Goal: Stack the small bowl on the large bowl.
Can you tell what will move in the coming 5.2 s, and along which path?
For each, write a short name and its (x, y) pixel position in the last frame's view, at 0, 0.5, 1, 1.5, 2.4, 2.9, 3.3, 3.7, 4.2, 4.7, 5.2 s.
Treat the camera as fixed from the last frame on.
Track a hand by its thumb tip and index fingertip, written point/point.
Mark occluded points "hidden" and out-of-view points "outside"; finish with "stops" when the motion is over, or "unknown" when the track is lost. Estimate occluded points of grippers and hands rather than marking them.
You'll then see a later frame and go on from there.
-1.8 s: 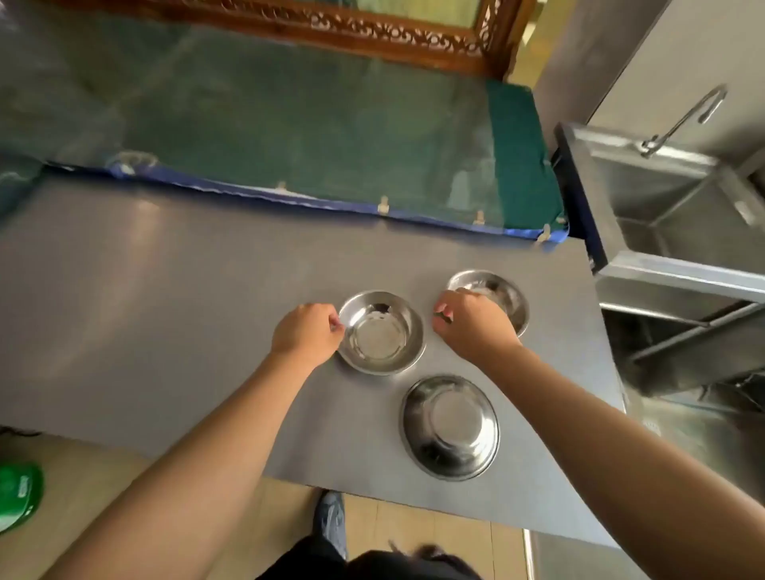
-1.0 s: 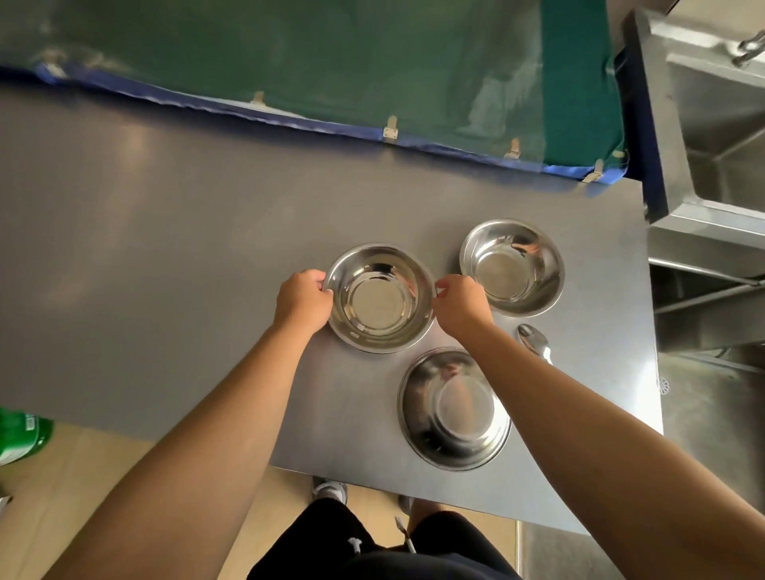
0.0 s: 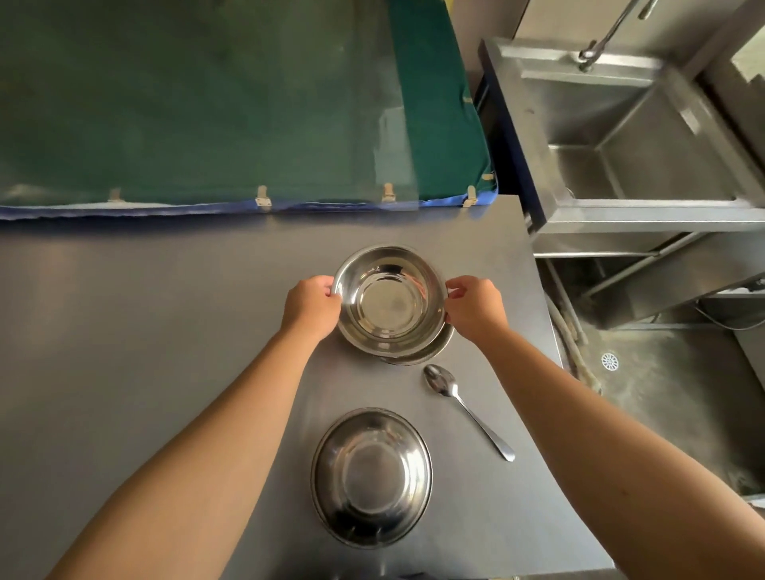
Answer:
stainless steel bowl: (390, 300) (406, 308) (382, 322) (310, 358) (294, 408) (294, 408) (294, 408) (294, 408) (294, 408) (294, 408) hidden
stainless steel bowl: (418, 344) (418, 344) (383, 369) (311, 411) hidden hidden hidden hidden hidden hidden hidden
stainless steel bowl: (372, 476) (372, 476) (372, 476) (372, 476) (372, 476) (372, 478) (400, 469) (455, 429) (426, 370) (330, 342) (320, 347)
left hand: (331, 299)/(342, 288) (351, 310)/(358, 294) (327, 332)/(332, 303) (265, 362)/(262, 331) (314, 455)/(307, 432) (326, 456)/(323, 466) (347, 444)/(350, 450) (400, 421)/(396, 414) (366, 380)/(359, 353) (264, 353)/(272, 331) (259, 365)/(262, 329)
right hand: (457, 307)/(444, 292) (463, 319)/(457, 304) (435, 332)/(434, 313) (373, 357)/(378, 336) (400, 450)/(418, 432) (428, 475)/(423, 482) (461, 454)/(448, 468) (526, 418)/(513, 418) (493, 390)/(503, 364) (385, 358)/(392, 338) (365, 355)/(372, 344)

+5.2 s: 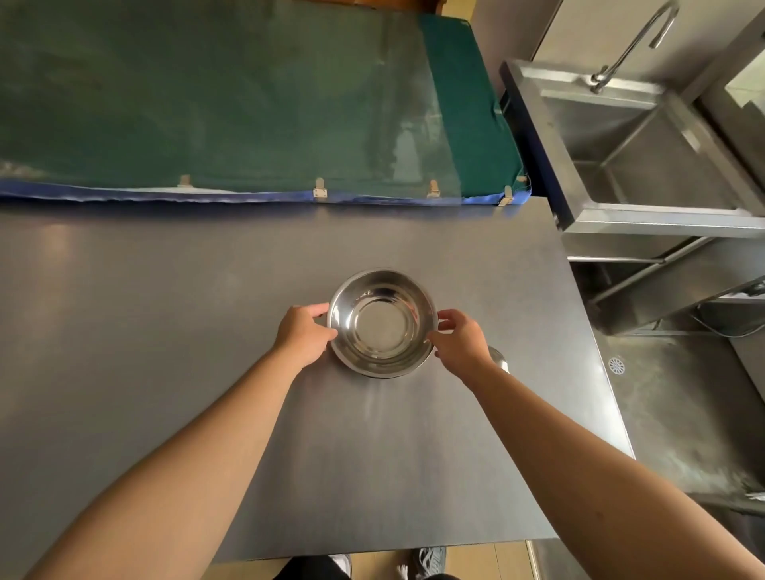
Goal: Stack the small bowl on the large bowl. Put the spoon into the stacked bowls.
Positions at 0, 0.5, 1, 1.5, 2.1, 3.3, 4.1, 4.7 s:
stainless steel bowl: (382, 323) (383, 327) (406, 354) (426, 386) (425, 386) (425, 386) (427, 385) (443, 375)
metal spoon: (500, 361) (500, 361) (500, 361) (496, 368) (503, 369) (424, 386) (437, 398) (448, 386)
left hand: (330, 336)/(330, 304) (344, 344)/(329, 309) (363, 374)/(353, 337) (389, 411)/(370, 373) (391, 413)/(372, 375) (372, 375)/(361, 354) (377, 382)/(381, 360) (389, 364)/(390, 338)
right hand: (429, 328)/(434, 319) (433, 335)/(440, 322) (497, 360)/(499, 347) (521, 383)/(514, 382) (531, 388)/(532, 388) (447, 389)/(442, 378) (491, 398)/(483, 382) (511, 399)/(509, 384)

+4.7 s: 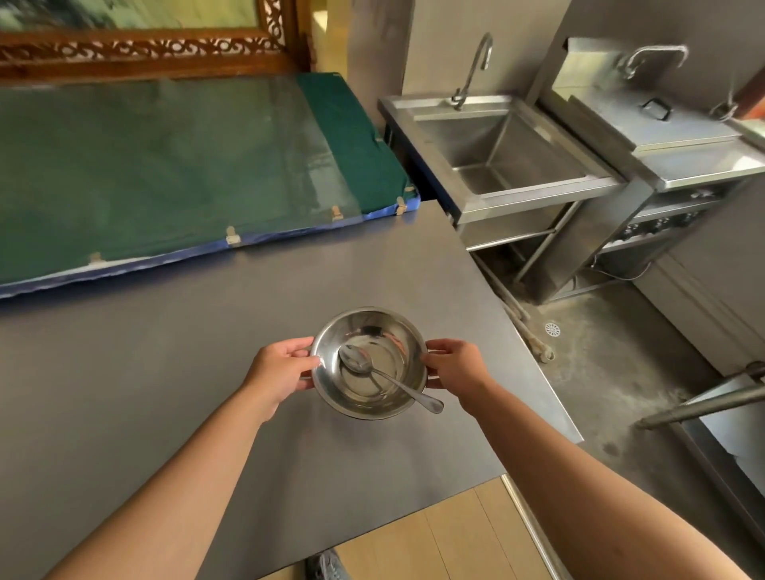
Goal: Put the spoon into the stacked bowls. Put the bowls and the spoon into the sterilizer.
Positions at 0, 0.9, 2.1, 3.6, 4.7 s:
stainless steel bowl: (369, 362) outside hidden hidden hidden
metal spoon: (388, 378) outside hidden hidden hidden
left hand: (317, 365)/(316, 343) outside unknown
right hand: (426, 363)/(424, 353) outside unknown

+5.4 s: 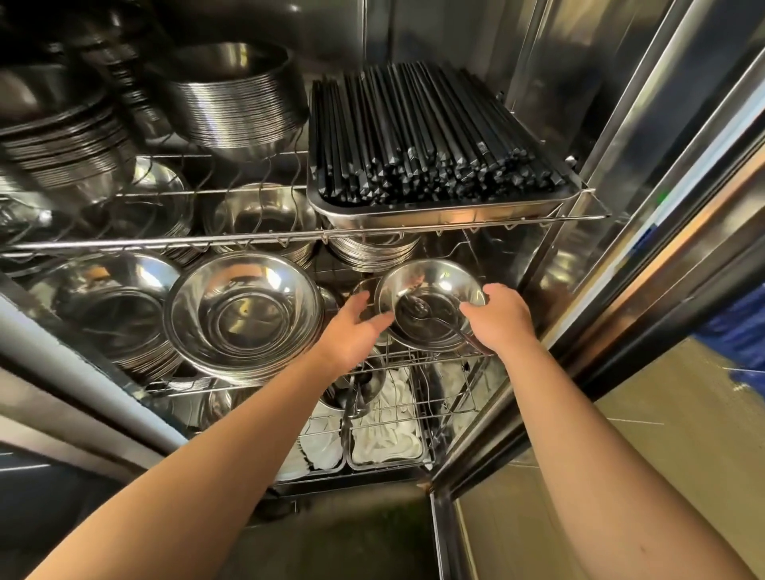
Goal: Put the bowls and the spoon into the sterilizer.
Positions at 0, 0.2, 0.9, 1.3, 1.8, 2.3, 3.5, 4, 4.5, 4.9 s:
metal spoon: (442, 319) (437, 319) (429, 321) (425, 329) (394, 415) (378, 400) hidden hidden hidden hidden
left hand: (393, 313)/(370, 292) (385, 368)/(369, 319) (348, 428)/(328, 359) (347, 430)/(327, 361) (342, 430)/(327, 361) (344, 429)/(327, 361) (361, 414)/(332, 361) (420, 360)/(396, 304) (427, 354)/(392, 298) (416, 356)/(381, 303)
right hand: (465, 301)/(475, 301) (468, 297)/(474, 287) (449, 332)/(452, 327) (441, 340)/(444, 357) (416, 429)/(411, 423) (392, 412)/(394, 419) (387, 414)/(390, 393) (439, 351)/(457, 305) (438, 363)/(475, 285) (431, 365)/(467, 290)

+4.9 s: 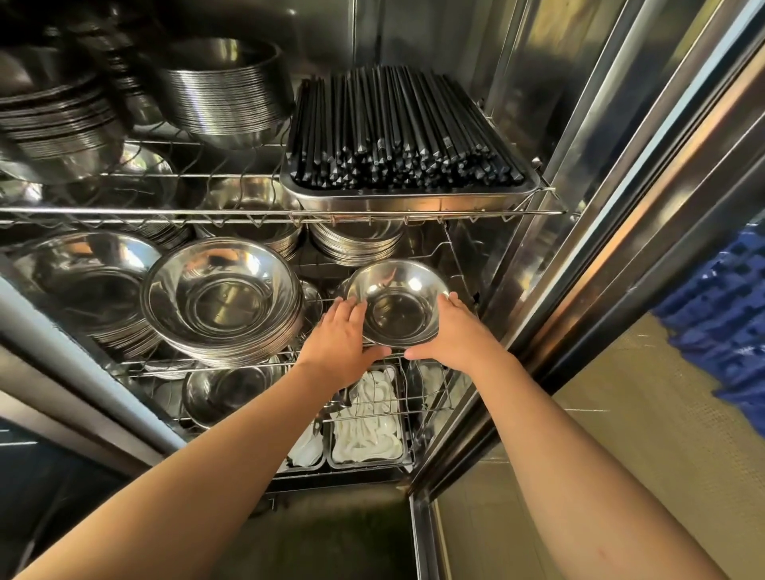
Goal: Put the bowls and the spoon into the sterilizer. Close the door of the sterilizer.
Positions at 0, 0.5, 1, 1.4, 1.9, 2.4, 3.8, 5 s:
stainless steel bowl: (397, 303) (368, 311) (363, 313) (361, 313) (331, 356) stops
glass sterilizer door with steel handle: (639, 389) (639, 389) (639, 389) (639, 389) (639, 389) (639, 389) outside (298, 410)
left hand: (388, 346)/(359, 295) (359, 353)/(328, 304) (355, 364)/(346, 345) (336, 352)/(334, 346) (321, 407)/(304, 377) outside unknown
right hand: (402, 356)/(442, 286) (374, 365)/(413, 291) (411, 297)/(416, 284) (419, 307)/(412, 311) (417, 338)/(424, 354) outside unknown

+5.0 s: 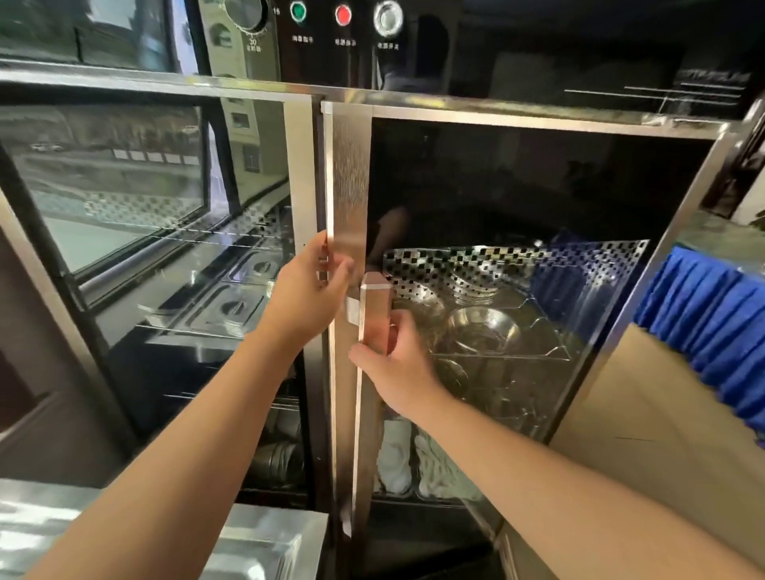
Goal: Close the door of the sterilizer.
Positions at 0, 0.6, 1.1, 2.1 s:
glass sterilizer door with steel handle: (496, 329) (478, 310) (466, 299) (472, 308)
left hand: (349, 259)/(351, 255) (304, 295)/(280, 259) (314, 300)/(280, 259) (318, 301)/(283, 261)
right hand: (350, 349)/(366, 325) (324, 313)/(327, 310) (326, 295)/(326, 288) (324, 291)/(328, 301)

